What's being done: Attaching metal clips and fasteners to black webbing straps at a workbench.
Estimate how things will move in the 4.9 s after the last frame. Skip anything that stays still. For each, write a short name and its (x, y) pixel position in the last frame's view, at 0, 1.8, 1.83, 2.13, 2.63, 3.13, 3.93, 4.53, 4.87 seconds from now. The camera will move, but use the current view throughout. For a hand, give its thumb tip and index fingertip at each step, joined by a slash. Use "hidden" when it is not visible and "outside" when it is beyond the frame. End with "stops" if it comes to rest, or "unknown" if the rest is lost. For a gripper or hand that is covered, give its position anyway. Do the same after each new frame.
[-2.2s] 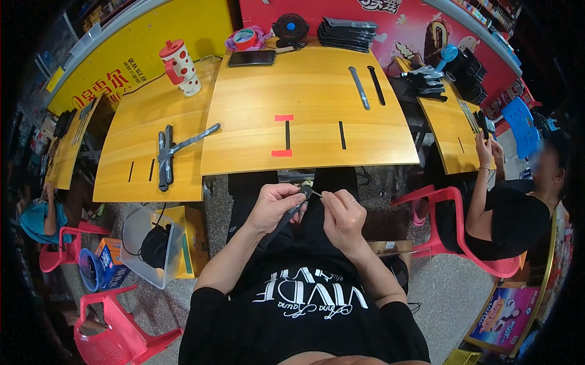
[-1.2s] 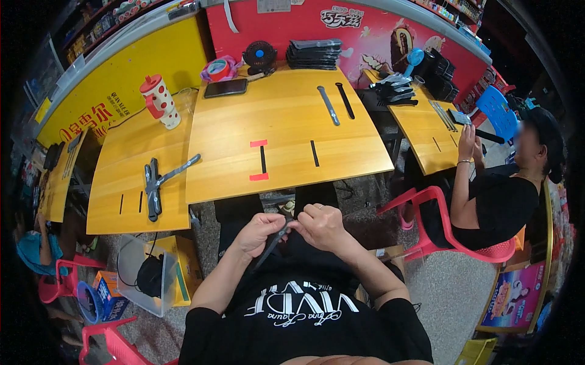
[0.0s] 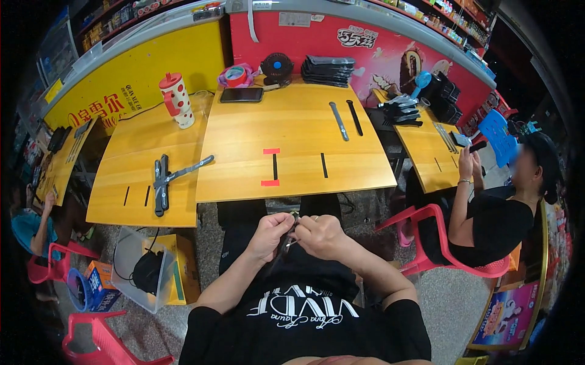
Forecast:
bunch of dark grey webbing straps: (282, 246) (228, 194) (227, 195) (250, 220) (276, 251) (276, 251) (277, 254) (276, 251) (269, 245)
small thin metal tool: hidden (328, 135) (328, 134) (329, 156) (293, 224) (292, 223) (293, 224) hidden hidden
left hand: (293, 217)/(300, 222) (217, 163)/(230, 164) (217, 163)/(230, 164) (247, 182)/(258, 179) (280, 215)/(294, 219) (279, 216)/(294, 219) (283, 217)/(295, 222) (281, 219)/(287, 228) (278, 222)/(278, 235)
right hand: (298, 235)/(304, 234) (330, 135)/(332, 133) (329, 136)/(332, 133) (334, 165)/(330, 161) (304, 231)/(301, 224) (303, 234)/(300, 223) (304, 236)/(304, 225) (295, 224)/(288, 214) (291, 217)/(285, 209)

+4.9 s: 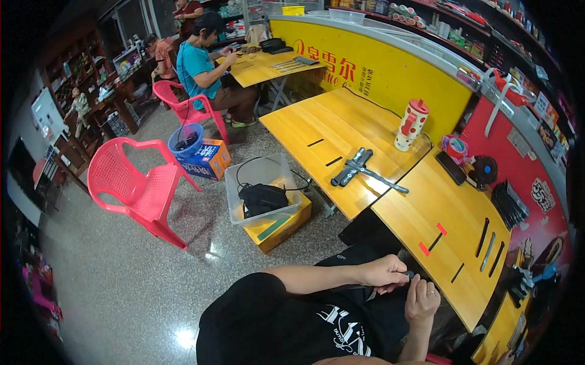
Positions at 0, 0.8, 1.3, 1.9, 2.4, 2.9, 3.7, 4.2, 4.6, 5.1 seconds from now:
bunch of dark grey webbing straps: (384, 286) (388, 278) (393, 282) (376, 301) (393, 287) (377, 289) (367, 292) (371, 282) (352, 255) (348, 262)
black strap with looped end: hidden hidden hidden hidden hidden hidden hidden hidden (369, 298) (450, 296)
left hand: (407, 279)/(397, 286) (405, 274)/(402, 279) (398, 283)/(396, 285) (399, 286)/(400, 293) (399, 288)/(407, 287) (397, 282)/(402, 280) (395, 273)/(395, 281) (393, 268)/(395, 273) (360, 230)/(362, 234) (362, 239)/(364, 244)
right hand: (416, 284)/(421, 276) (406, 278)/(413, 269) (401, 286)/(400, 290) (403, 295)/(411, 294) (404, 293)/(405, 296) (401, 289)/(406, 287) (387, 295)/(393, 294) (385, 292)/(388, 294) (371, 325)/(383, 329) (469, 313)/(468, 319)

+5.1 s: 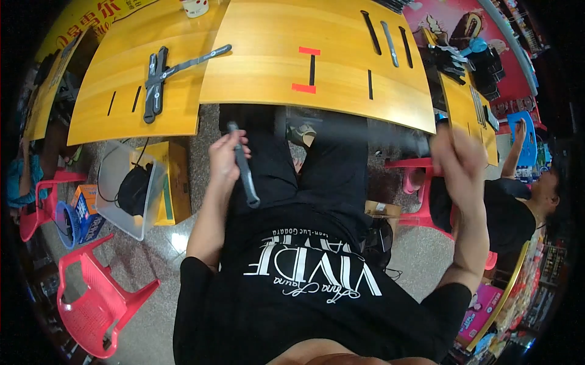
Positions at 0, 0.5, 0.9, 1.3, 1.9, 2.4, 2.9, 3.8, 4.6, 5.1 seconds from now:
bunch of dark grey webbing straps: (243, 165) (261, 171) (276, 166) (301, 175) (314, 182) (314, 184) (314, 178) (315, 167) (325, 165) (311, 204)
black strap with looped end: (388, 134) (350, 18) (362, 25) stops
small thin metal tool: hidden (355, 32) (364, 42) (335, 139) (342, 155) (341, 159) (341, 160) hidden hidden hidden
left hand: (234, 133)/(241, 134) (266, 143)/(273, 144) (288, 138)/(297, 142) (312, 135)/(326, 140) (330, 146)/(338, 155) (329, 149)/(336, 159) unknown
right hand: (432, 144)/(435, 151) (360, 31)/(363, 32) (360, 42)/(368, 41) (348, 149)/(344, 142) (350, 166)/(349, 160) (348, 169)/(348, 164) (348, 169)/(348, 164) (352, 163)/(353, 156) (356, 168)/(358, 158) (393, 136)/(389, 134)

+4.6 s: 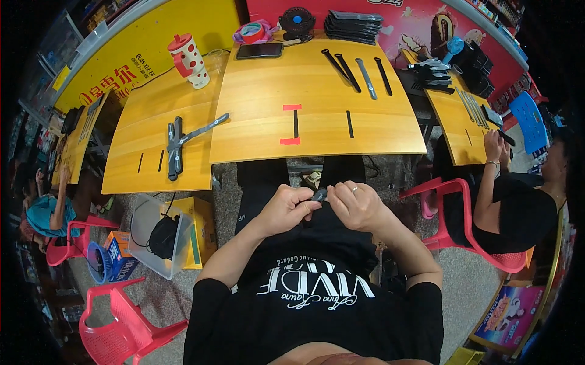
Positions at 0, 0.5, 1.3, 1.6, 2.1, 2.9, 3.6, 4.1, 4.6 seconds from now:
bunch of dark grey webbing straps: (309, 202) (306, 237) (291, 214) (291, 214) (295, 207) (303, 200) (296, 223) (295, 229) (288, 226)
small thin metal tool: hidden hidden (315, 188) (316, 188) (319, 191) hidden hidden (315, 203) (299, 221)
left hand: (319, 204)/(312, 212) (312, 241)/(307, 244) (302, 184)/(312, 192) (303, 185)/(312, 193) (308, 192)/(313, 199) (311, 199)/(310, 200) (312, 198)/(316, 193) (312, 207)/(315, 199) (299, 204)/(303, 205)
right hand: (338, 199)/(336, 190) (368, 163)/(364, 162) (324, 194)/(326, 193) (326, 193)/(327, 194) (327, 195)/(328, 193) (318, 196)/(321, 202) (319, 196)/(323, 201) (318, 206)/(323, 203) (308, 219)/(312, 217)

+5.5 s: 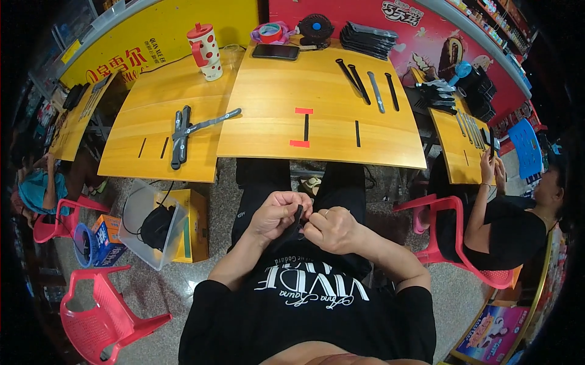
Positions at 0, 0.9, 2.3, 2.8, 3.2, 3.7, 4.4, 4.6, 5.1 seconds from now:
bunch of dark grey webbing straps: (289, 233) (199, 176) (264, 207) (275, 211) (270, 170) (312, 85) (312, 78) (302, 65) (294, 189)
black strap with looped end: hidden (259, 230) (326, 71) stops
small thin metal tool: hidden hidden (360, 92) (366, 97) (370, 100) hidden hidden hidden hidden
left hand: (297, 206)/(297, 213) (162, 148)/(171, 148) (277, 184)/(285, 193) (288, 186)/(296, 195) (298, 143)/(304, 147) (352, 94)/(345, 87) (347, 93)/(339, 84) (349, 75)/(339, 65) (299, 148)/(312, 153)
right hand: (312, 232)/(318, 230) (297, 253)/(307, 250) (359, 94)/(366, 93) (352, 100)/(353, 99) (368, 103)/(369, 100) (357, 112)/(356, 110) (358, 115)/(358, 112) (358, 113)/(358, 110) (365, 123)/(364, 119)

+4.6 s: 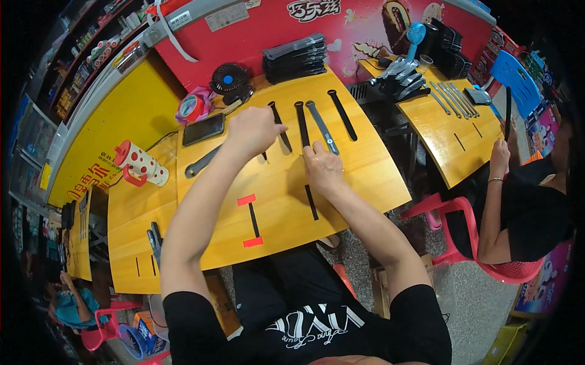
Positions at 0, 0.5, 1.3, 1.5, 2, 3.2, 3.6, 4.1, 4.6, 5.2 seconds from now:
bunch of dark grey webbing straps: (222, 149) (259, 299) (278, 320) (279, 319) (273, 319) (241, 145) (220, 153) (242, 147) (218, 159) (146, 195)
black strap with looped end: (281, 127) (281, 127) (281, 127) (281, 127) (281, 127) (281, 127) (271, 125) (272, 130) (251, 139) (273, 128)
black strap with looped end: (263, 153) (263, 153) (263, 153) (263, 153) (263, 153) (272, 121) (258, 131) (252, 130) (217, 160) hidden
small thin metal tool: hidden hidden (285, 292) (287, 291) (282, 289) (307, 147) (295, 159) (302, 147) hidden hidden
left hand: (278, 132)/(264, 123) (246, 262)/(262, 260) (271, 289)/(286, 286) (272, 289)/(286, 287) (264, 286)/(277, 286) (272, 135)/(280, 126) (252, 147)/(258, 142) (277, 148)/(280, 144) (252, 166)/(255, 158) (164, 180)/(159, 170)
right hand: (313, 162)/(311, 158) (314, 190)/(312, 185) (297, 299)/(294, 297) (298, 297)/(297, 297) (295, 293)/(295, 291) (320, 148)/(309, 140) (306, 157)/(296, 150) (307, 150)/(301, 142) (312, 163)/(306, 162) (292, 137)/(293, 138)

